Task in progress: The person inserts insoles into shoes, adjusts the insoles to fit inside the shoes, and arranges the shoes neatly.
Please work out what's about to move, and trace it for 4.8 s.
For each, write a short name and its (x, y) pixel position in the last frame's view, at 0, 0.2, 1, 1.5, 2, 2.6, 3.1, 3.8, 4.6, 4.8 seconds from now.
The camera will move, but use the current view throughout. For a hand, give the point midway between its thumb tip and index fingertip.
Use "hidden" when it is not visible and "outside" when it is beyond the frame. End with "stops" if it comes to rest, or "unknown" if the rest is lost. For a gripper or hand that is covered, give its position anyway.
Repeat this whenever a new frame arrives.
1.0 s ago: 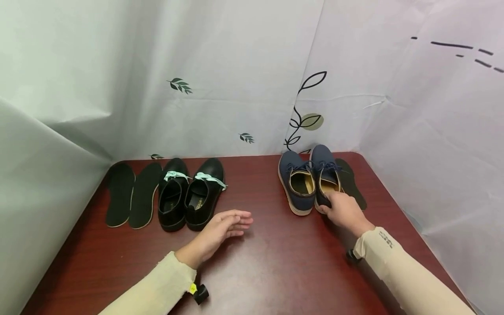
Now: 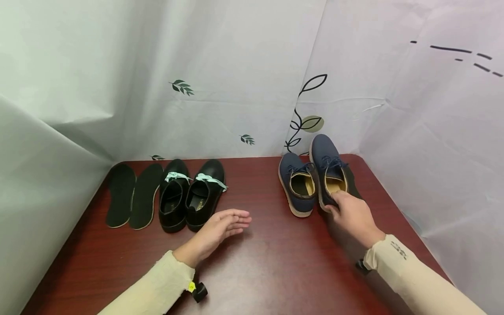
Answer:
navy blue lace-up shoe: (329, 171) (333, 167) (293, 174) (266, 192) (256, 203) (253, 212) (255, 219) stops
left hand: (239, 218) (239, 216) (242, 201) (246, 199) (248, 209) (245, 217) (246, 221) (239, 215) (254, 212) (253, 210)
right hand: (327, 209) (330, 209) (304, 229) (278, 249) (262, 259) (257, 261) (255, 267) (250, 265) stops

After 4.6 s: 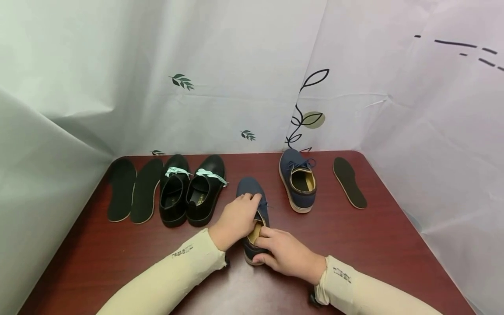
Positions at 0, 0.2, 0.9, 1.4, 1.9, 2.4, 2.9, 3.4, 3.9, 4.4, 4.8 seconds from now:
right hand: (250, 261) (251, 261) (251, 257) (278, 223) (331, 181) (341, 181) (341, 188) (343, 184) (344, 186) (348, 195) (349, 191)

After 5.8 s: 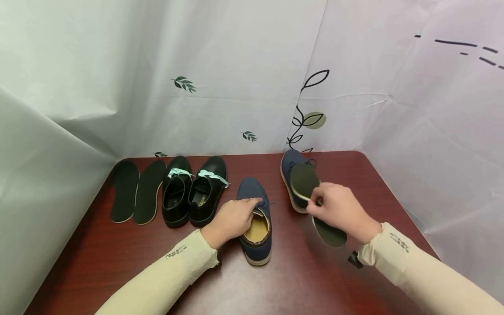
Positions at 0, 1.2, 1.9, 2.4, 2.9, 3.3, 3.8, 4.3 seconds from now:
dark insole: (317, 203) (290, 261) (283, 253) (274, 248) (269, 248) (269, 249) (271, 257) (268, 255)
right hand: (313, 209) (284, 267) (279, 257) (267, 248) (262, 243) (258, 240) (257, 247) (257, 242)

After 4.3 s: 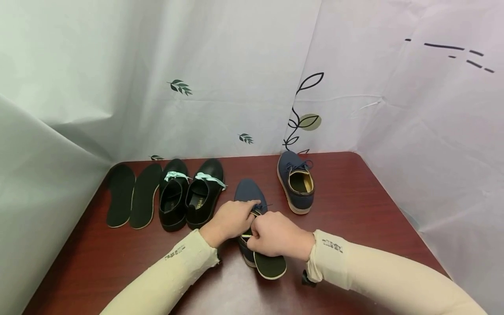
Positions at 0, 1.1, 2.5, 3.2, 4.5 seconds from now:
dark insole: (267, 255) (266, 254) (264, 247) (266, 249) (258, 236)
right hand: (256, 243) (256, 244) (254, 237) (251, 234) (254, 245)

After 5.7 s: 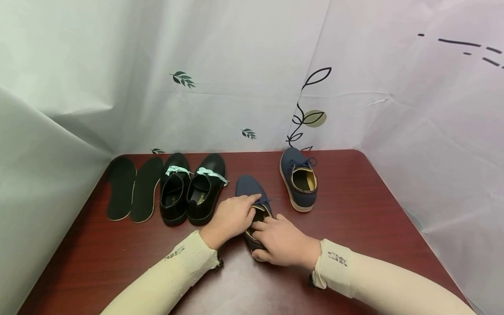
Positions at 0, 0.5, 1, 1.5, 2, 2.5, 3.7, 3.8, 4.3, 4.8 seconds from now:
navy blue lace-up shoe: (256, 214) (257, 214) (257, 215) (257, 216) (258, 216) (261, 214) (284, 178) (287, 175) (306, 161) (332, 156)
dark insole: (257, 222) (258, 220) (257, 221) (260, 224) (260, 224) (265, 228) (297, 205) (299, 203) (317, 189) (337, 177)
left hand: (254, 202) (254, 203) (254, 204) (254, 204) (254, 205) (238, 194) (267, 187) (270, 186) (286, 180) (283, 188)
right hand: (250, 250) (249, 249) (249, 249) (253, 260) (252, 263) (257, 263) (290, 230) (292, 228) (306, 214) (326, 200)

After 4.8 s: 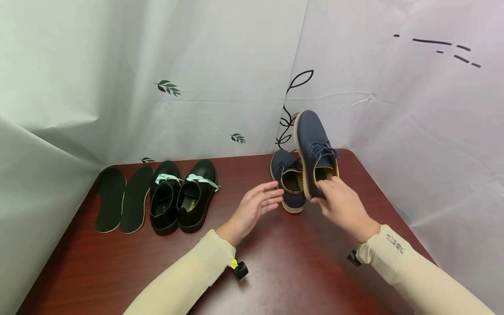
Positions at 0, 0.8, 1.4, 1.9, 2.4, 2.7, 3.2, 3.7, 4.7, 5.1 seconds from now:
navy blue lace-up shoe: (317, 155) (316, 176) (313, 176) (312, 176) (312, 176) (313, 176) (313, 182) stops
dark insole: (324, 175) (320, 183) (316, 183) (316, 182) (315, 182) (315, 184) stops
left hand: (272, 189) (257, 200) (256, 210) (255, 214) (246, 221) (234, 228) (204, 231) (183, 232) (181, 240) (174, 239)
right hand: (314, 199) (311, 199) (299, 200) (298, 198) (299, 197) (300, 195) (257, 206) (203, 218) (182, 227) (180, 229)

